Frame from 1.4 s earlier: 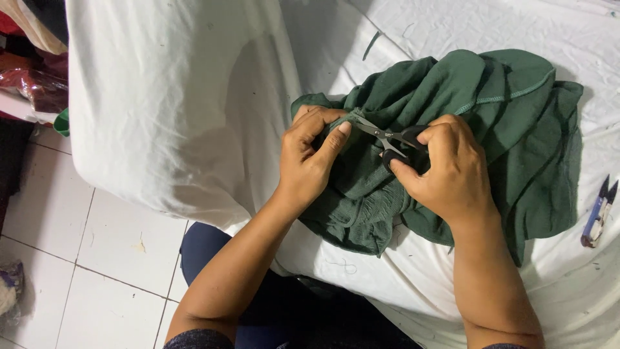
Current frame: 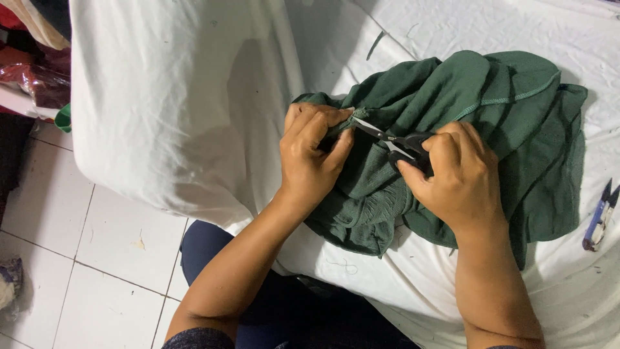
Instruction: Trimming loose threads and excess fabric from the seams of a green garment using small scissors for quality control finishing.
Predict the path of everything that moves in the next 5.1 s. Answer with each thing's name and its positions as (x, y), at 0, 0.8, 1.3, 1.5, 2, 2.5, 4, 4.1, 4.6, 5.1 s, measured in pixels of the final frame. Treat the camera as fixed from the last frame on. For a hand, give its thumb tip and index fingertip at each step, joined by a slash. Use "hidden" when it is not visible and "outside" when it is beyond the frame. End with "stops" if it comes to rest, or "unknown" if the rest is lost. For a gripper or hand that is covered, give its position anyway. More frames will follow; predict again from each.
small black-handled scissors: (389, 140) (405, 131) (388, 140) (392, 138) (387, 136) (397, 135) (386, 146) (384, 145) (386, 146) (392, 139)
right hand: (402, 147)/(431, 151) (407, 161)/(437, 147) (393, 161)/(421, 149) (395, 154)/(423, 147) (393, 155)/(425, 147) (401, 148)/(429, 146) (402, 169)/(431, 156) (400, 168)/(428, 156) (400, 158)/(428, 158) (391, 175)/(429, 157)

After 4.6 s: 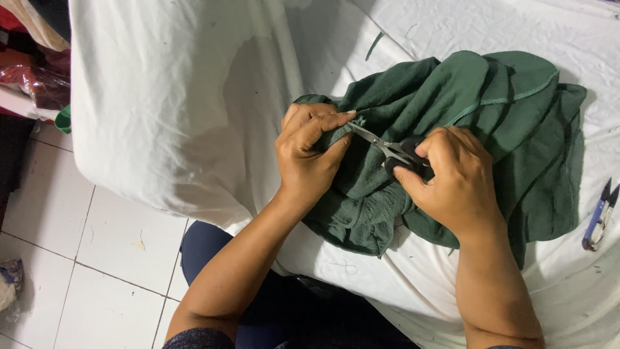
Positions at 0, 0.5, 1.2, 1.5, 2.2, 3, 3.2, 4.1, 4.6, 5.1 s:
small black-handled scissors: (385, 146) (391, 140) (397, 139) (406, 133) (408, 130) (386, 144) (384, 146) (393, 142) (386, 146) (408, 127)
left hand: (348, 126)/(351, 116) (355, 127)/(349, 115) (357, 128)/(352, 116) (374, 146)/(371, 128) (384, 157)/(379, 132) (356, 133)/(349, 119) (358, 133)/(351, 118) (357, 132)/(349, 116) (358, 133)/(353, 117) (369, 140)/(363, 123)
right hand: (399, 158)/(426, 158) (390, 175)/(428, 157) (407, 165)/(430, 156) (391, 159)/(419, 155) (386, 153)/(416, 149) (402, 171)/(424, 152) (398, 175)/(420, 157) (404, 171)/(426, 159) (400, 178)/(423, 157) (398, 149)/(426, 149)

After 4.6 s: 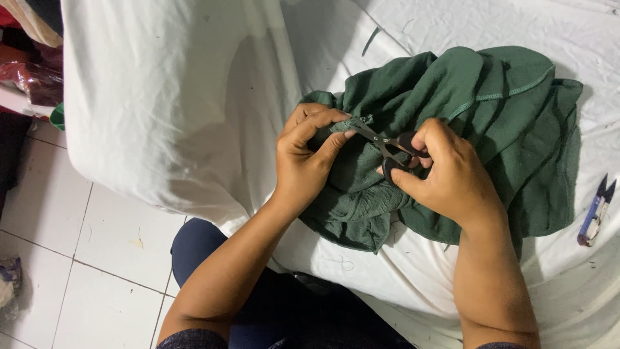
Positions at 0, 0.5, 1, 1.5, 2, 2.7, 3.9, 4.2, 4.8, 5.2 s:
small black-handled scissors: (381, 142) (403, 122) (410, 115) (420, 111) (443, 103) (421, 114) (401, 128) (403, 124) (420, 125) (425, 116)
dark green garment: (446, 144) (449, 145) (457, 147) (459, 147) (474, 143) (464, 142) (454, 142) stops
left hand: (352, 128)/(347, 112) (363, 135)/(357, 118) (384, 139)/(384, 125) (389, 131)/(392, 121) (409, 109)/(410, 105) (393, 123)/(374, 92) (387, 119)/(365, 95) (383, 115)/(367, 94) (389, 88)/(381, 82) (354, 82)/(364, 87)
right hand: (395, 173)/(417, 152) (393, 145)/(420, 144) (394, 138)/(423, 136) (399, 131)/(431, 133) (420, 120)/(456, 123) (403, 137)/(434, 133) (407, 155)/(430, 141) (408, 161)/(433, 142) (407, 151)/(419, 141) (417, 138)/(423, 139)

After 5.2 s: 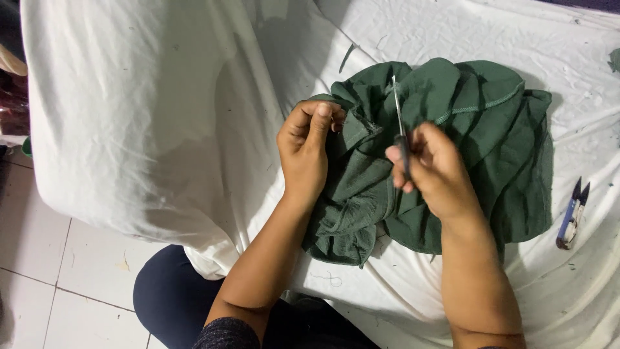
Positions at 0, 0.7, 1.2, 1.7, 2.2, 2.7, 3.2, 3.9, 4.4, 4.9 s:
small black-handled scissors: (401, 131) (406, 116) (409, 111) (407, 114) (406, 113) (416, 121) (435, 123) (436, 124) (438, 108) (408, 145)
dark green garment: (427, 160) (432, 160) (432, 162) (437, 164) (436, 163) (441, 162) (448, 164) (439, 158) (437, 160) (434, 160)
left hand: (328, 103)/(338, 107) (383, 138)/(370, 97) (325, 68)/(345, 87) (334, 74)/(349, 99) (313, 84)/(300, 44) (379, 156)/(363, 103) (412, 140)/(410, 98) (403, 137)/(402, 125) (383, 130)/(383, 118) (371, 122)/(376, 120)
right hand: (394, 152)/(401, 153) (413, 146)/(447, 127) (415, 145)/(445, 131) (405, 146)/(434, 132) (393, 145)/(422, 132) (395, 145)/(422, 127) (412, 135)/(456, 116) (413, 131)/(460, 112) (420, 137)/(454, 122) (418, 169)/(436, 162)

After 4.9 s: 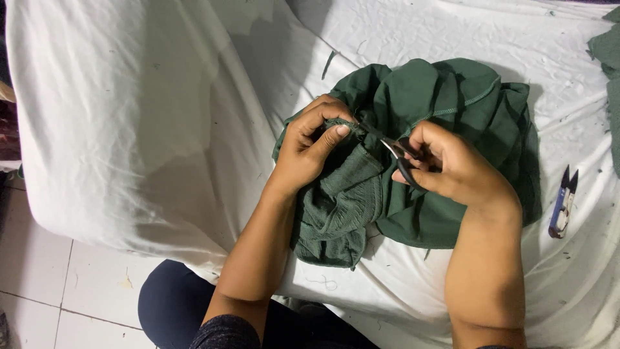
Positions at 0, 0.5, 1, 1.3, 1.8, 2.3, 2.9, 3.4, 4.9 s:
small black-handled scissors: (390, 144) (383, 145) (384, 145) (388, 145) (386, 147) (396, 145) (376, 131) (373, 131) (379, 127)
left hand: (348, 125)/(353, 123) (349, 126)/(355, 123) (351, 126)/(354, 125) (351, 127)/(355, 124) (354, 132)/(356, 130) (352, 131)/(356, 128) (356, 135)/(346, 115) (335, 118)/(337, 109) (329, 116)/(338, 107)
right hand: (402, 168)/(419, 160) (389, 179)/(401, 161) (388, 171)/(402, 161) (391, 172)/(406, 160) (390, 176)/(404, 164) (401, 168)/(416, 160) (378, 158)/(404, 139) (386, 159)/(407, 135) (389, 143)/(415, 137)

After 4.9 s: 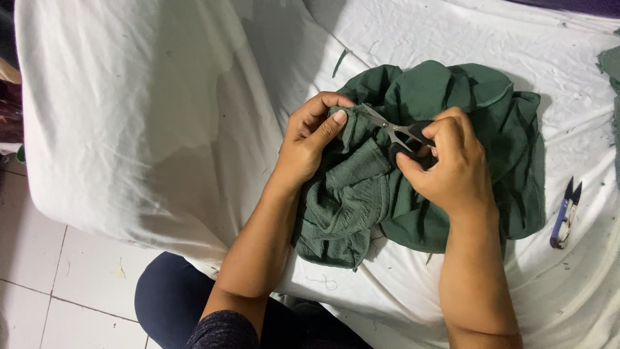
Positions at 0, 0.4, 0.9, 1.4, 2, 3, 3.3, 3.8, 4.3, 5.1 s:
left hand: (343, 114)/(352, 106) (345, 115)/(353, 106) (358, 131)/(355, 109) (358, 127)/(354, 112) (353, 124)/(351, 109) (354, 125)/(352, 110) (356, 126)/(353, 112) (358, 125)/(355, 111) (357, 126)/(354, 110) (352, 122)/(356, 110)
right hand: (399, 145)/(427, 140) (404, 142)/(427, 138) (397, 149)/(425, 142) (399, 146)/(423, 144) (397, 149)/(424, 144) (389, 151)/(416, 143) (396, 144)/(421, 141) (386, 152)/(414, 142) (397, 146)/(419, 142) (387, 150)/(415, 142)

